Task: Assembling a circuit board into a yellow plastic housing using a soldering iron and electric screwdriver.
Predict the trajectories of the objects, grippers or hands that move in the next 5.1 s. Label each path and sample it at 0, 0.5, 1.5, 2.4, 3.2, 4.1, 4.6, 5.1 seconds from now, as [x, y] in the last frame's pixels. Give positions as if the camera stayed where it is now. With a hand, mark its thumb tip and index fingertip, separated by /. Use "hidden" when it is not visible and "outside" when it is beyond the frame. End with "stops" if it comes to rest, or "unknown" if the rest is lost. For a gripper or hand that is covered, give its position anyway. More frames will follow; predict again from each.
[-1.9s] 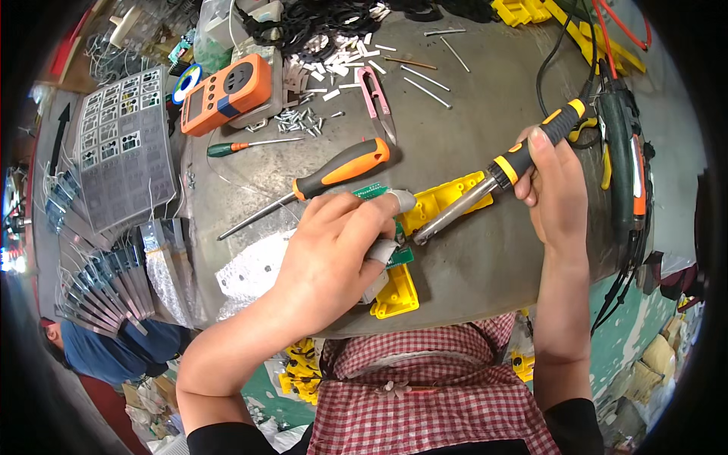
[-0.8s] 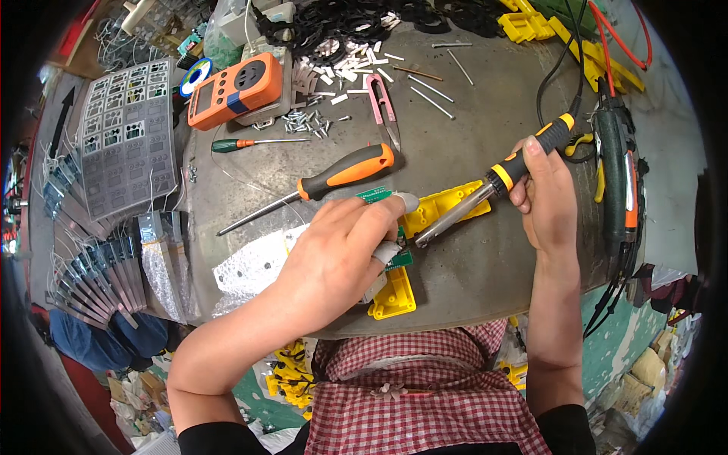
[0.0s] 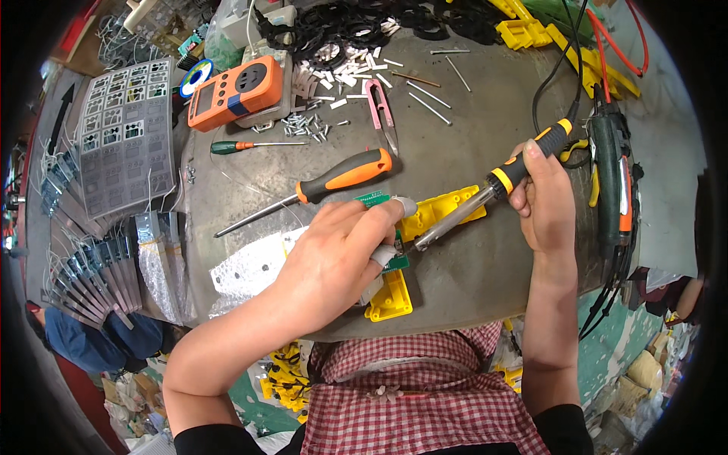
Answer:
black and yellow soldering iron: [503, 180] [520, 22] outside outside outside [503, 203] stops
green circuit board with heat sink: [387, 233] [377, 231] [388, 236] [372, 231] [372, 231] [382, 231] [386, 233] [388, 233]
black knotted power cord: hidden hidden [620, 262] [540, 137] [416, 114] [426, 110] stops
left hand: [374, 253]/[400, 208] [376, 257]/[400, 213] [360, 285]/[374, 236] [393, 319]/[423, 281] [311, 170]/[315, 150] [330, 240]/[345, 221] [338, 244]/[356, 227] [344, 246]/[366, 230]
right hand: [529, 141]/[513, 159] [566, 31]/[537, 24] [618, 250]/[625, 253] [584, 90]/[563, 94] outside [553, 170]/[530, 172] [547, 167]/[524, 169] [546, 167]/[523, 169]

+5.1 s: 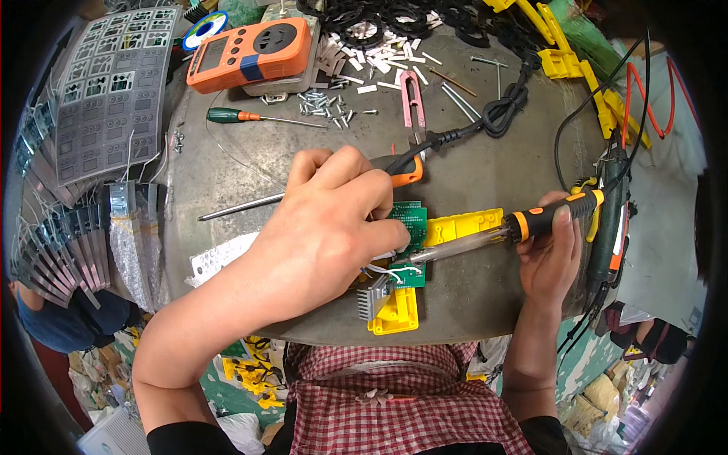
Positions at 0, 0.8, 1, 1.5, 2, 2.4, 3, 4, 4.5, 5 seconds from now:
black and yellow soldering iron: [518, 226] [528, 224] [535, 221] [514, 211] [499, 172] [488, 178] stops
green circuit board with heat sink: [409, 246] [411, 247] [410, 244] [402, 242] [354, 231] [352, 229] [354, 234] [359, 237] stops
yellow plastic housing with heating plate: [433, 232] [433, 232] [433, 232] [429, 230] [387, 218] [382, 214] [383, 209] [375, 214] stops
black knotted power cord: [479, 125] [482, 127] [480, 127] [478, 124] [441, 122] [442, 120] [462, 112] stops
left hand: [356, 252]/[386, 239] [368, 251]/[391, 243] [362, 252]/[389, 242] [348, 251]/[382, 239] [307, 250]/[336, 234] [296, 254]/[320, 240] [287, 227]/[358, 173] [334, 234]/[343, 214] [334, 237]/[351, 218] [318, 235]/[357, 223]
right hand: [567, 205]/[542, 200] [578, 204]/[553, 199] [584, 198]/[557, 196] [548, 171]/[523, 174] [534, 137]/[510, 142] [528, 143]/[505, 149] stops

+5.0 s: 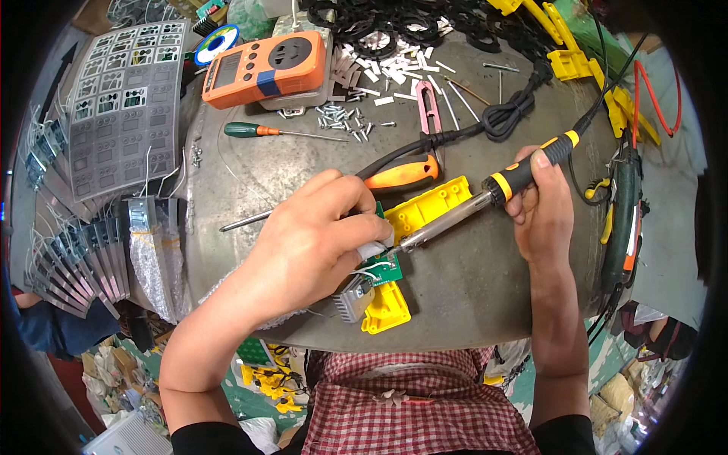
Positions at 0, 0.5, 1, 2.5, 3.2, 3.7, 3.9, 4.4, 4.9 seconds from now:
black and yellow soldering iron: [500, 187] [503, 187] [510, 184] [564, 120] outside stops
black knotted power cord: [479, 129] [481, 129] [482, 127] [498, 110] [481, 125] [511, 119] [570, 137] [527, 171] [527, 171]
left hand: [341, 247]/[378, 235] [343, 253]/[381, 236] [342, 252]/[383, 236] [359, 254]/[377, 243] [364, 255]/[377, 245] [360, 252]/[382, 243] [362, 253]/[373, 245] [358, 255]/[367, 247] [340, 251]/[362, 238]
right hand: [539, 153]/[517, 159] [542, 152]/[521, 158] [544, 149]/[522, 158] [606, 114]/[580, 108] [471, 58]/[459, 40] [525, 141]/[526, 110] [590, 138]/[603, 110] [483, 348]/[460, 345] outside

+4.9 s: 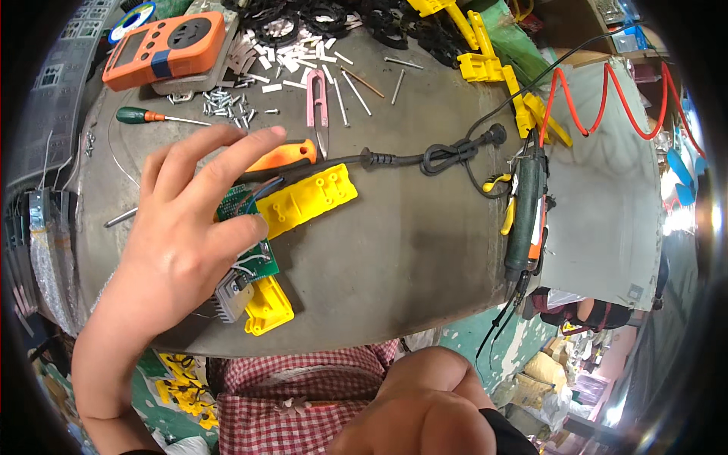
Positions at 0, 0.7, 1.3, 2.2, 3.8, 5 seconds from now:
green circuit board with heat sink: [251, 239] [259, 240] [247, 244] [242, 251] [258, 288] [265, 284]
yellow plastic housing with heating plate: [275, 216] [293, 218] [285, 222] [283, 229] [277, 240] [280, 242]
left hand: [218, 244]/[238, 228] [233, 243]/[246, 220] [218, 257]/[208, 191] [222, 279]/[208, 250] [225, 311]/[241, 255] [225, 304]/[233, 254]
right hand: outside [262, 330]/[239, 284] [265, 339]/[236, 289] [265, 357]/[235, 298] [299, 363]/[261, 311] [323, 337]/[276, 293]

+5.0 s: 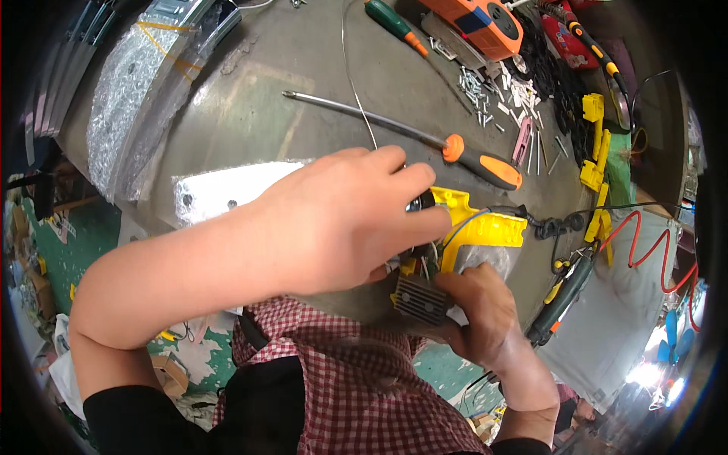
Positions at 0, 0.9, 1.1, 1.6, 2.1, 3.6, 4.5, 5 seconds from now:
green circuit board with heat sink: [425, 259] [426, 257] [426, 257] [428, 263] [433, 234] [438, 259] stops
yellow plastic housing with heating plate: [457, 231] [475, 255] [483, 246] [475, 249] [468, 233] [465, 242] stops
dark green electric screwdriver: [562, 298] [562, 298] [562, 298] [562, 298] [562, 298] [563, 282] [597, 349] [594, 353]
left hand: [364, 257]/[426, 220] [353, 269]/[451, 177] [365, 278]/[452, 182] [362, 280]/[421, 213] [455, 344]/[509, 279] [313, 60]/[322, 44] [392, 331]/[400, 320] [391, 332]/[395, 318]
right hand: [430, 324]/[433, 272] [334, 378]/[357, 366] [417, 303]/[421, 295] [435, 277]/[444, 243] [418, 291]/[437, 250] [542, 298]/[570, 295] [613, 375]/[630, 278] [611, 390]/[631, 279]

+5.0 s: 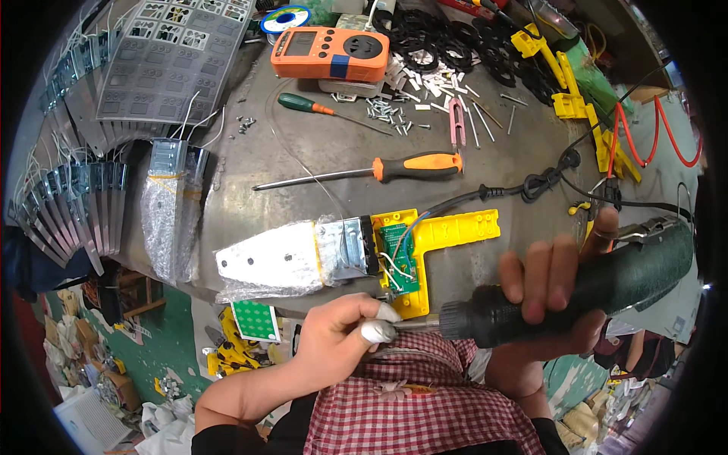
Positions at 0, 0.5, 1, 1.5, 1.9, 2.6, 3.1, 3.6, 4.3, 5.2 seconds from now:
dark green electric screwdriver: [574, 291] [587, 284] [592, 292] [593, 297] [586, 300] [542, 287] [544, 290] [584, 314] [591, 306] [587, 316]
left hand: [389, 330]/[392, 319] [398, 323]/[396, 304] [381, 302]/[390, 294] [392, 311]/[392, 294] [405, 314]/[408, 230] [364, 275]/[413, 241] [362, 279]/[410, 240] [396, 285]/[407, 269] [397, 274]/[414, 258] [394, 301]/[416, 226]
right hand: [615, 329]/[601, 186] [627, 312]/[614, 191] [633, 324]/[620, 195] [625, 338]/[622, 200] [615, 333]/[633, 214] [553, 319]/[591, 198] [567, 344]/[608, 208] [604, 359]/[643, 234] [625, 345]/[651, 225] [612, 365]/[643, 224]

